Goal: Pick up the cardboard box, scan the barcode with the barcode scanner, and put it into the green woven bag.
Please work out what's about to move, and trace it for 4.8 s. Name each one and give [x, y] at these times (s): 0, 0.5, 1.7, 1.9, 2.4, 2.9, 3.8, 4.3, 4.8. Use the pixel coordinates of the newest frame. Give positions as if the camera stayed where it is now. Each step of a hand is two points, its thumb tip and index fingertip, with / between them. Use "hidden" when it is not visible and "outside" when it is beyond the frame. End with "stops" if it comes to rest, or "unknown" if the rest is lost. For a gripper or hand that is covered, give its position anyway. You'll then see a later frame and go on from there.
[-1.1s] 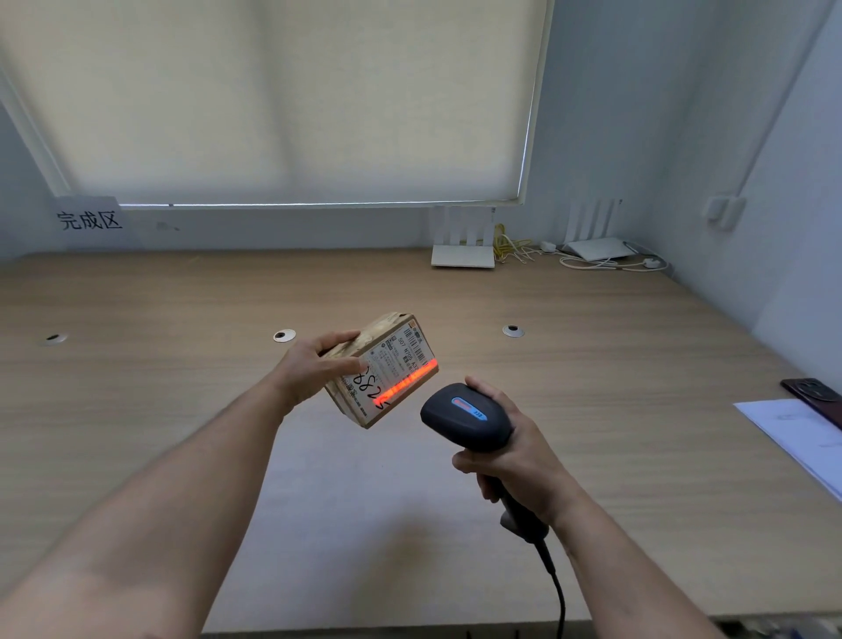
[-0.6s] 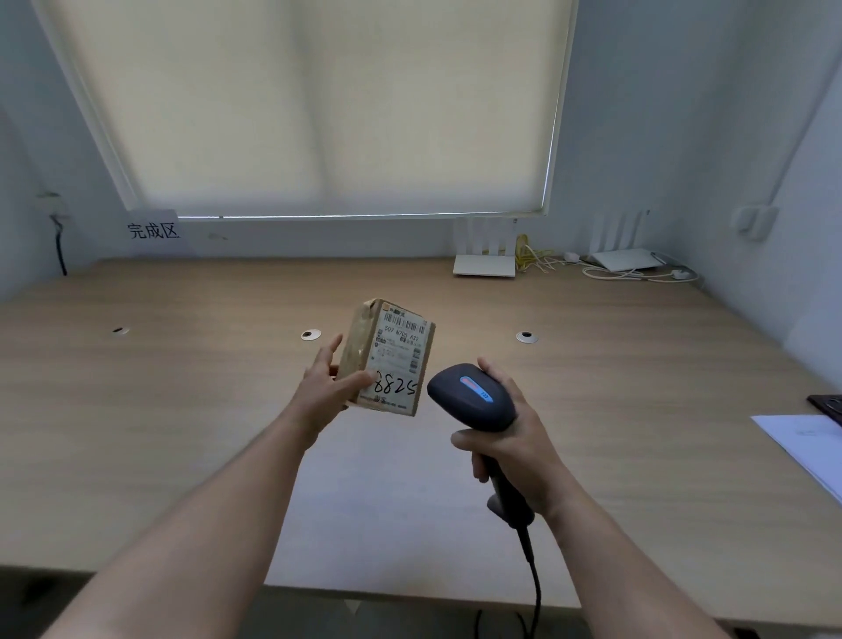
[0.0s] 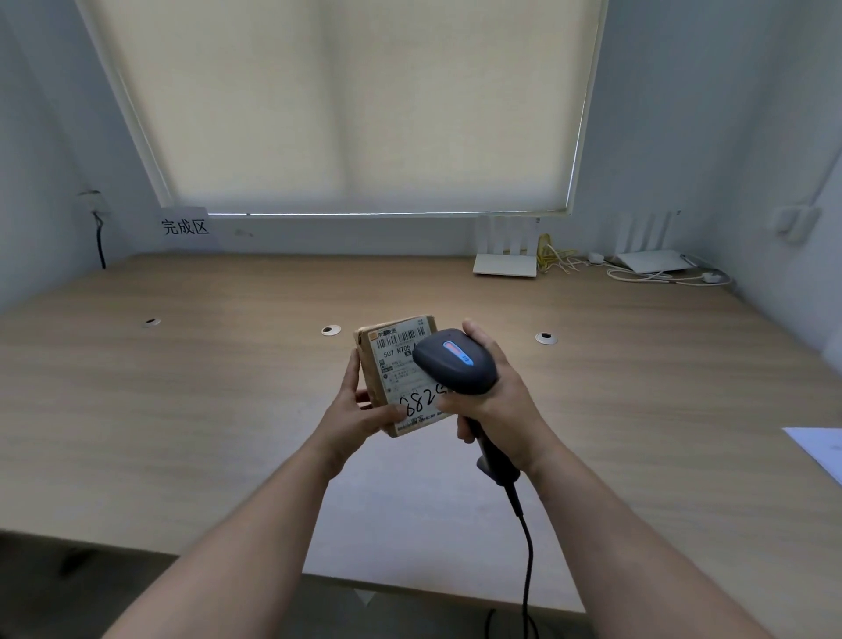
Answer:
small cardboard box with white label marked 8825: [401, 374] [345, 353] [189, 481] [54, 521] outside outside hidden outside outside
black corded barcode scanner: [466, 386] [425, 400] [311, 473] [203, 497] outside outside outside outside outside
left hand: [407, 414]/[365, 345] [353, 392]/[306, 331] [230, 506]/[137, 448] [130, 535]/[2, 484] outside outside unknown
right hand: [435, 407]/[456, 324] [396, 424]/[417, 338] [276, 511]/[294, 398] [161, 544]/[182, 414] outside outside outside outside outside

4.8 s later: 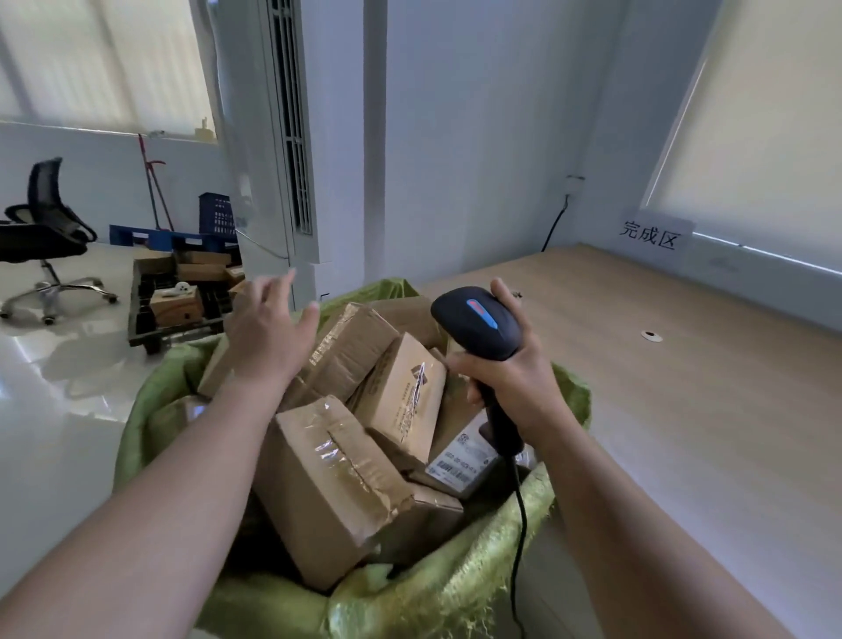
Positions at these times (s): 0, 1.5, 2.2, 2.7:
black corded barcode scanner: [483, 348] outside outside outside
left hand: [309, 300]/[287, 268] outside outside outside
right hand: [444, 367]/[483, 283] outside outside outside

